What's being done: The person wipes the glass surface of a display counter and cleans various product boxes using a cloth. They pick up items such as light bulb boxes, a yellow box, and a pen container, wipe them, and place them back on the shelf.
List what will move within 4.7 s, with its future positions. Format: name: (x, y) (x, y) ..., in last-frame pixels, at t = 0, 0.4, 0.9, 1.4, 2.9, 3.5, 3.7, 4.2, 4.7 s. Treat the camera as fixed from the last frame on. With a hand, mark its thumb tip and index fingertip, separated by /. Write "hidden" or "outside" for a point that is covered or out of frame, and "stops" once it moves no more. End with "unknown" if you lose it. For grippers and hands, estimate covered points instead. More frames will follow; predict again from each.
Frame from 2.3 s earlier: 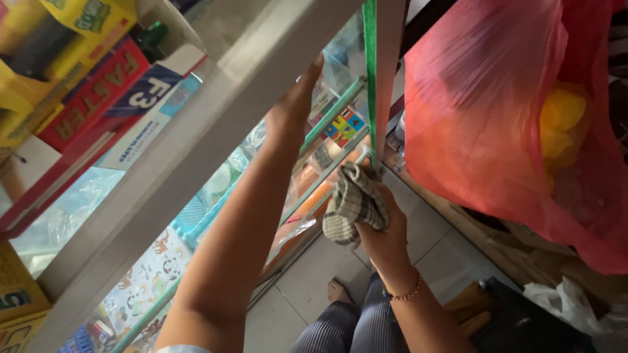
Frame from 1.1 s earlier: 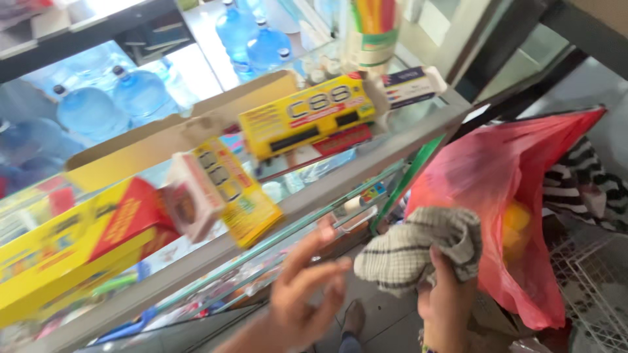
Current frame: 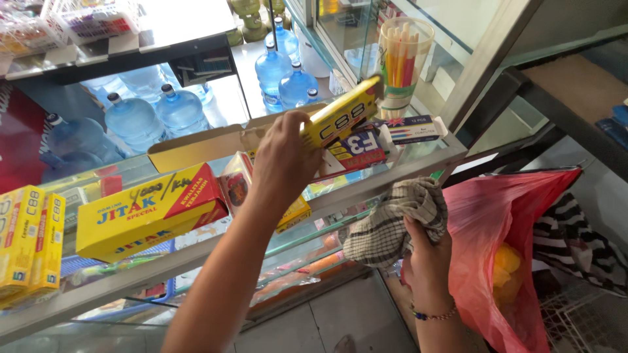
checkered cloth: (397, 222) (413, 223) (339, 285) (311, 288) (238, 335) (298, 317) outside (298, 314) (247, 323)
yellow C88 pen box with open flap: (341, 116) (349, 196) (340, 219) (330, 239) (283, 271) (302, 267) (270, 263) (248, 281) (223, 280)
left hand: (322, 151)/(304, 122) (354, 231)/(339, 205) (323, 288)/(324, 235) (287, 300)/(303, 265) (254, 342)/(249, 318) (258, 329)/(287, 283) (218, 322)/(253, 273) (235, 320)/(231, 267) (198, 329)/(185, 244)
right hand: (410, 218)/(416, 203) (405, 238)/(418, 217) (337, 304)/(338, 257) (287, 303)/(287, 269) (256, 345)/(229, 319) (297, 345)/(285, 301) outside/(260, 350) (308, 311)/(300, 262) (249, 325)/(252, 249)

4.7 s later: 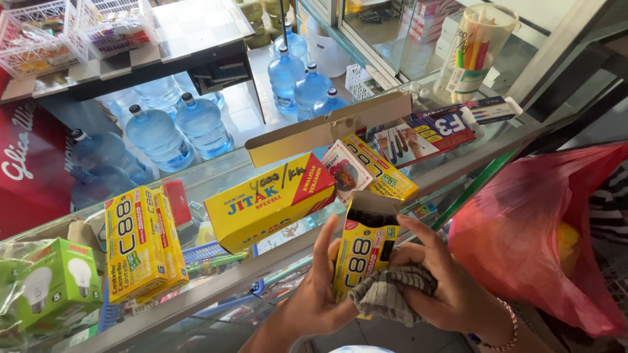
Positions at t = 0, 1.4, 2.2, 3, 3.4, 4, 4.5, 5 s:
checkered cloth: (392, 292) (393, 152) (393, 152) (393, 152) (393, 152) (373, 145) (364, 272) (425, 249)
yellow C88 pen box with open flap: (363, 253) (347, 273) (355, 282) (364, 285) (365, 284) (344, 299) outside (406, 299)
left hand: (362, 298)/(332, 219) (364, 290)/(335, 241) (369, 297)/(347, 231) (379, 296)/(360, 228) (365, 273)/(358, 241) (329, 253)/(329, 229) (373, 226)/(381, 213) (417, 232)/(433, 205)
right hand: (407, 292)/(403, 218) (390, 247)/(382, 225) (386, 261)/(381, 254) (397, 269)/(388, 257) (386, 276)/(378, 248) (390, 170)/(381, 121) (390, 272)/(396, 241) (425, 307)/(427, 279)

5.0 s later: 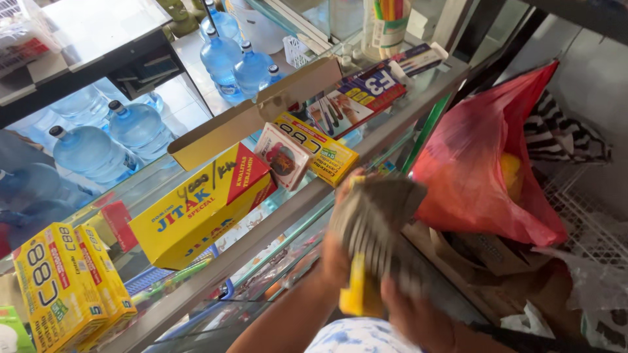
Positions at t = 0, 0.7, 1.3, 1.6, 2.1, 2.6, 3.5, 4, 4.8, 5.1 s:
checkered cloth: (376, 224) (441, 200) (498, 251) (493, 218) (430, 248) (302, 151) (299, 158) stops
yellow C88 pen box with open flap: (359, 279) (411, 268) (464, 217) (461, 215) (379, 233) (261, 252) (437, 243) (373, 202) hidden hidden
left hand: (357, 212)/(370, 181) (413, 196)/(420, 166) (412, 189)/(403, 157) (427, 228)/(407, 178) (348, 261)/(336, 235) (210, 268)/(179, 225) (405, 254)/(391, 222) (381, 214)/(369, 191) (411, 215)/(420, 201) (396, 234)/(408, 218)
right hand: (381, 280)/(379, 254) (430, 247)/(441, 210) (495, 269)/(521, 248) (515, 234)/(507, 217) (434, 232)/(440, 235) (312, 88)/(333, 47) (487, 262)/(481, 234) (387, 181)/(385, 177) (440, 169)/(430, 171) (458, 146)/(441, 144)

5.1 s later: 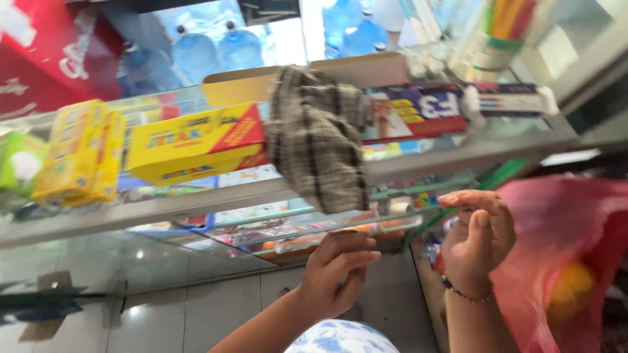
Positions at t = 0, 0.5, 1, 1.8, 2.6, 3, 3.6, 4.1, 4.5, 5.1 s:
checkered cloth: (318, 137) (301, 127) (426, 92) (445, 126) (220, 134) (190, 165) (233, 173) (212, 192) (204, 167) (318, 82)
pack of playing cards: (298, 135) (298, 135) (298, 135) (268, 83) hidden hidden (147, 180) (157, 183) (190, 193) (240, 208)
left hand: (359, 262)/(374, 254) (204, 225)/(203, 214) (199, 164)/(193, 128) (229, 135)/(212, 21) (141, 214)/(177, 157) (159, 226)/(175, 185) (78, 230)/outside (79, 209)/(94, 161) (132, 225)/(162, 191) (152, 190)/(197, 157)
right hand: (481, 212)/(465, 199) (266, 182)/(269, 109) (403, 104)/(418, 74) (409, 133)/(446, 94) (133, 216)/(139, 159) (93, 242)/(109, 181) (149, 235)/(181, 183) (121, 235)/(124, 203) (81, 252)/(78, 217) (263, 86)/(273, 49)

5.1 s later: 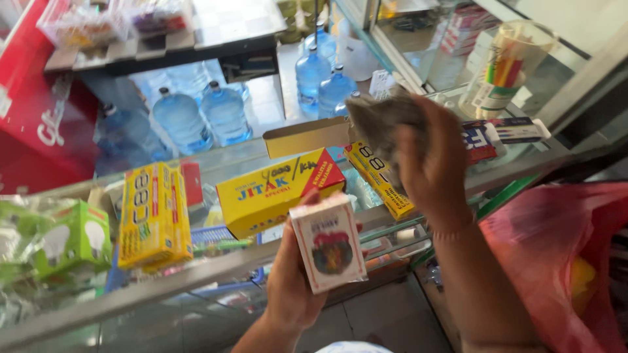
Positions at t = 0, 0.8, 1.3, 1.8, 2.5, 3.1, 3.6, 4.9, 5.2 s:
checkered cloth: (385, 126) (371, 150) stops
pack of playing cards: (329, 245) (487, 253) (511, 242) (507, 230) (484, 215) (458, 175) (458, 171) (454, 169) hidden
left hand: (289, 232)/(318, 197) (473, 264)/(452, 234) (505, 268)/(501, 214) (504, 254)/(469, 204) (486, 237)/(490, 200) (470, 182)/(459, 167) (464, 177)/(451, 164) (447, 175)/(439, 164) (443, 184)/(437, 171)
right hand: (397, 130)/(402, 101) (509, 261)/(501, 236) (527, 237)/(514, 226) (524, 247)/(534, 237) (509, 213)/(504, 204) (486, 245)/(475, 237) (483, 204)/(485, 198) (464, 189)/(469, 179) (471, 197)/(477, 186)

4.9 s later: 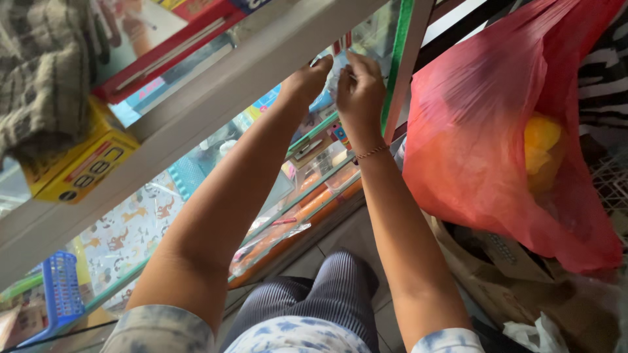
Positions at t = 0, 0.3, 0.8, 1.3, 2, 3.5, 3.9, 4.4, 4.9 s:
checkered cloth: (41, 74) (41, 74) (41, 74) (78, 138) (64, 134) (111, 155) (106, 170) (227, 226) (162, 234)
yellow C88 pen box: (78, 157) (78, 157) (78, 157) (78, 157) (78, 157) (164, 335) (106, 259) (61, 218) outside
left hand: (330, 59)/(318, 47) (326, 75)/(315, 59) (298, 295)/(289, 250) outside outside (102, 315)/(154, 265) (45, 290)/(64, 218) (2, 261)/(15, 204) outside
right hand: (345, 72)/(346, 54) (348, 82)/(350, 61) (407, 78)/(415, 45) outside outside outside outside (114, 311)/(100, 216) outside

